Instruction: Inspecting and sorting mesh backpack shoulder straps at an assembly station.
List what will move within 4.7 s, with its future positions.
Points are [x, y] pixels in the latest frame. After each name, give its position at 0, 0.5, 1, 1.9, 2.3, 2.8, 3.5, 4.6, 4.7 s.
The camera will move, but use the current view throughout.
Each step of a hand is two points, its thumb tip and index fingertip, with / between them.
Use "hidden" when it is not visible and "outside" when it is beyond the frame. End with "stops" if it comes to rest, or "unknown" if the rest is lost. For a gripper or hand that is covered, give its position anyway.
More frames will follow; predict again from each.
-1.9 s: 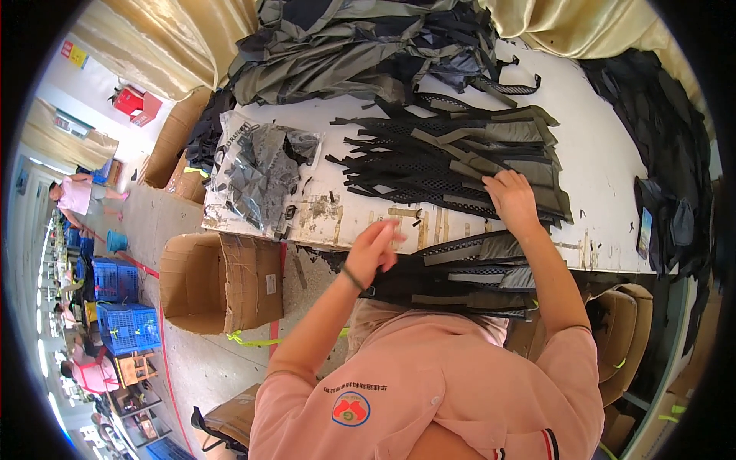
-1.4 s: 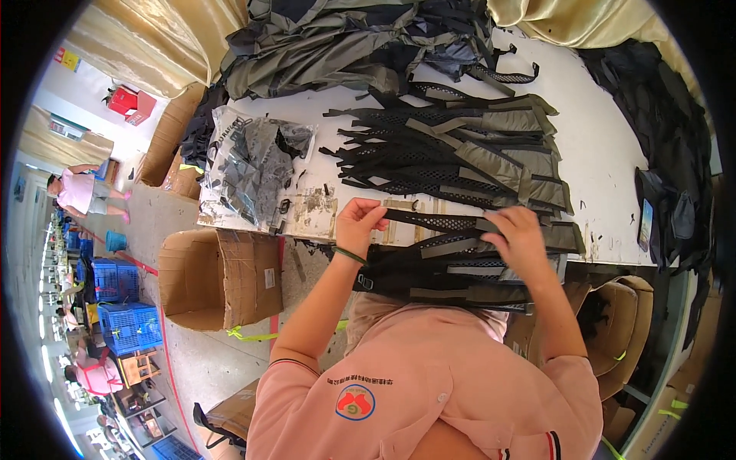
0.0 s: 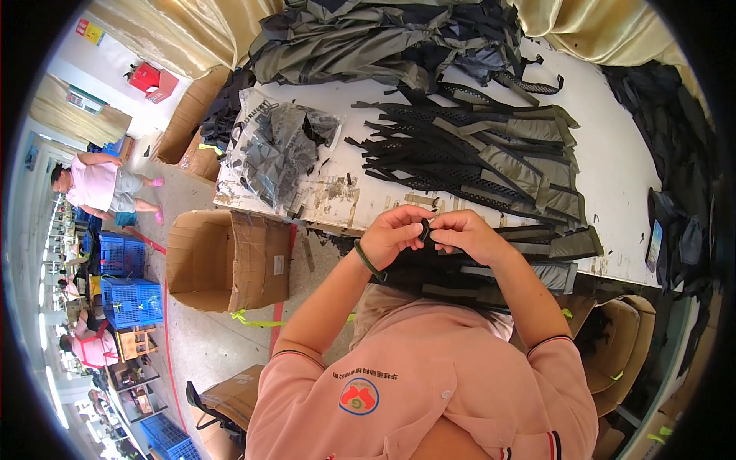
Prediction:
grey and black mesh shoulder strap: [527, 243] [528, 244] [524, 242] [522, 242] [529, 241] [483, 240] hidden hidden hidden
grey and black mesh shoulder strap: hidden hidden hidden hidden hidden [485, 154] [489, 223] [515, 239] [518, 238]
small black plastic buckle: [423, 229] [426, 230] [436, 218] [442, 231] [446, 242] hidden hidden hidden hidden
left hand: [420, 228]/[428, 216] [422, 224]/[428, 215] [432, 216]/[430, 214] [444, 249]/[442, 230] [439, 253]/[445, 244] [380, 249]/[374, 239] [395, 190]/[390, 189] [317, 160]/[311, 152] [321, 159]/[316, 152]
right hand: [436, 233]/[429, 234] [437, 234]/[435, 226] [446, 232]/[446, 224] [450, 227]/[458, 223] [451, 233]/[451, 230] [498, 169]/[499, 155] [549, 257]/[544, 242] [421, 210]/[419, 209] [422, 208]/[419, 208]

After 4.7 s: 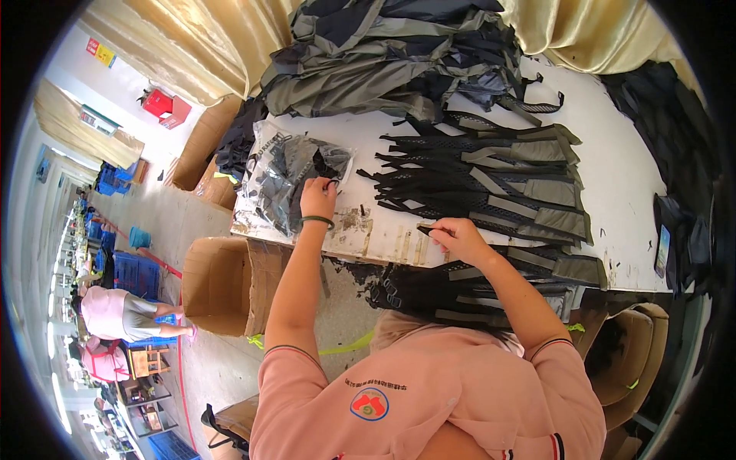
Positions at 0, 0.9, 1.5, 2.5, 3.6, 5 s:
grey and black mesh shoulder strap: [527, 260] [535, 265] [536, 265] [530, 259] [511, 258] [511, 258]
small black plastic buckle: [330, 184] [442, 241] [449, 246] [454, 253] hidden hidden
bundle of olive and black mesh straps: hidden hidden [177, 362] [177, 362] [177, 362] [192, 312]
left hand: [336, 188]/[331, 182] [437, 248]/[437, 236] [434, 253]/[441, 245] [448, 251]/[446, 247] [350, 319]/[348, 310] [202, 290]/[208, 258]
right hand: [434, 235]/[431, 235] [453, 247]/[446, 252] [456, 253]/[452, 249] [455, 265]/[468, 252] [432, 221]/[429, 188] [210, 341]/[168, 256]

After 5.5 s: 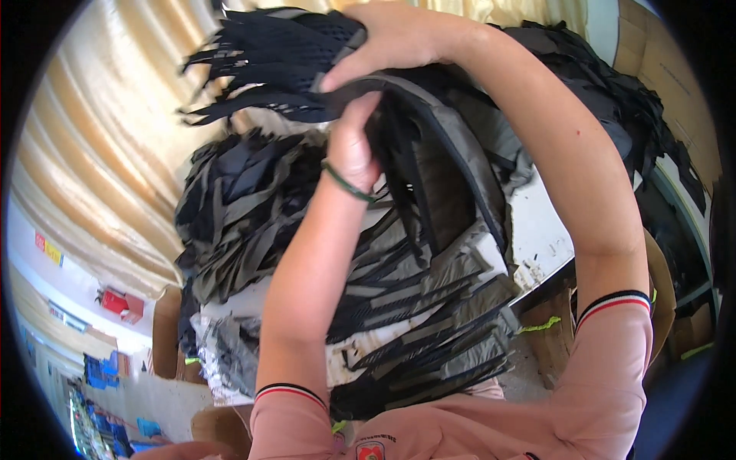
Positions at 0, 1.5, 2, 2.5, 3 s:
bundle of olive and black mesh straps: [374, 98] [476, 154] stops
stack of grey and black buckled straps: [425, 374] [425, 374] [441, 372] [435, 383] [441, 369]
left hand: [366, 92]/[386, 81] [374, 260]/[376, 260] [409, 408]/[409, 381] [405, 425]/[403, 400] [368, 415]/[361, 399]
right hand: [335, 93]/[339, 35] [435, 226]/[435, 217] [408, 307]/[399, 297] [426, 415]/[393, 382] [411, 399]/[396, 386]

